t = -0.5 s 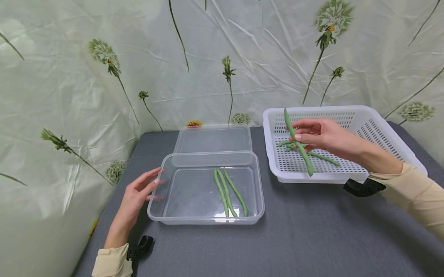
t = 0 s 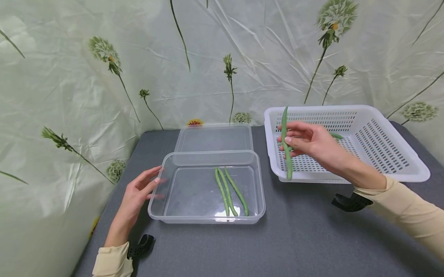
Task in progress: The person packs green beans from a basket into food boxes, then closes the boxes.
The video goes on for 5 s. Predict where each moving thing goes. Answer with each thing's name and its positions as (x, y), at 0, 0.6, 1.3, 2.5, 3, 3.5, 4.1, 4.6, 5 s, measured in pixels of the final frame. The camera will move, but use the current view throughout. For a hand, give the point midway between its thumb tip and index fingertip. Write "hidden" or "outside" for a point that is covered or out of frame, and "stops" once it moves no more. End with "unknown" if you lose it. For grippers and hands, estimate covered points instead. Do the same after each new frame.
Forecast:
green bean: (286, 145) (262, 153) (237, 175) (225, 196) stops
right hand: (280, 136) (258, 144) (231, 167) (225, 171) (237, 169) (261, 157) (290, 150) (307, 145) (308, 142)

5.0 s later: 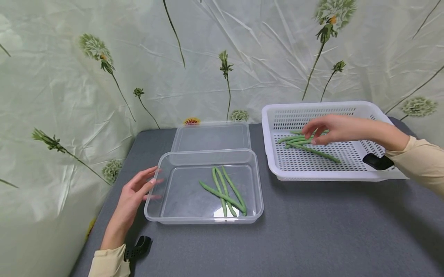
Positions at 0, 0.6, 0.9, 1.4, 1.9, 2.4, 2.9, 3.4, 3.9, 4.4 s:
green bean: (316, 152) (316, 152) (315, 152) (313, 149) (315, 140) (314, 136) (308, 136) (287, 139) (253, 155) (232, 168)
right hand: (306, 140) (303, 149) (304, 151) (304, 145) (308, 135) (308, 129) (304, 126) (282, 130) (248, 145) (223, 161)

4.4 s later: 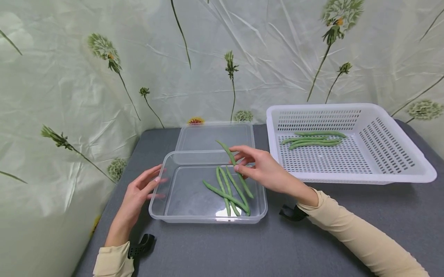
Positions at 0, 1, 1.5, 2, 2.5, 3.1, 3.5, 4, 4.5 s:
green bean: (237, 168) (230, 188) stops
right hand: (228, 160) (224, 177) (225, 174) (242, 168) (269, 155) (295, 138) (307, 126) (313, 124) (315, 131)

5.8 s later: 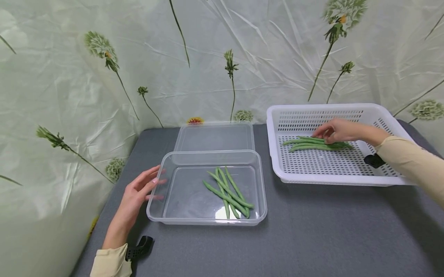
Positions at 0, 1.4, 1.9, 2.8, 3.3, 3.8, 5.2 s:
green bean: (326, 141) (327, 135) (327, 126) (296, 131) (269, 145) (242, 155) (219, 194)
right hand: (319, 141) (321, 130) (323, 121) (295, 128) (268, 140) (239, 152) (217, 172)

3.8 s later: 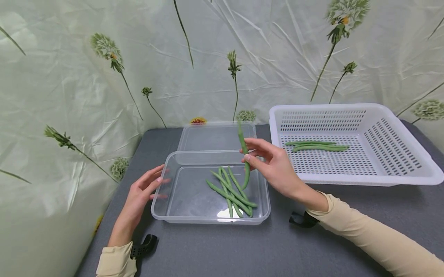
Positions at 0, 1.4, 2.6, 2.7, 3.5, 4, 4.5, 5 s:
green bean: (246, 154) (222, 193) stops
right hand: (242, 151) (220, 171) (247, 160) (252, 160) (290, 140) (301, 129) (306, 132) (304, 140)

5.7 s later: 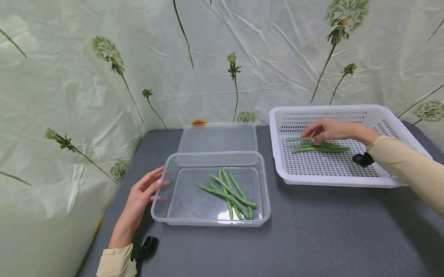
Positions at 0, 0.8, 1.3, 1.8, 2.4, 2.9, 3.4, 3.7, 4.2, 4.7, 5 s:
green bean: (312, 140) (315, 133) (315, 133) (309, 138) (290, 148) (269, 160) (243, 172) (236, 179) (233, 186) (234, 193) (234, 193)
right hand: (307, 141) (311, 133) (310, 130) (304, 135) (286, 144) (265, 156) (237, 168) (229, 175) (227, 181) stops

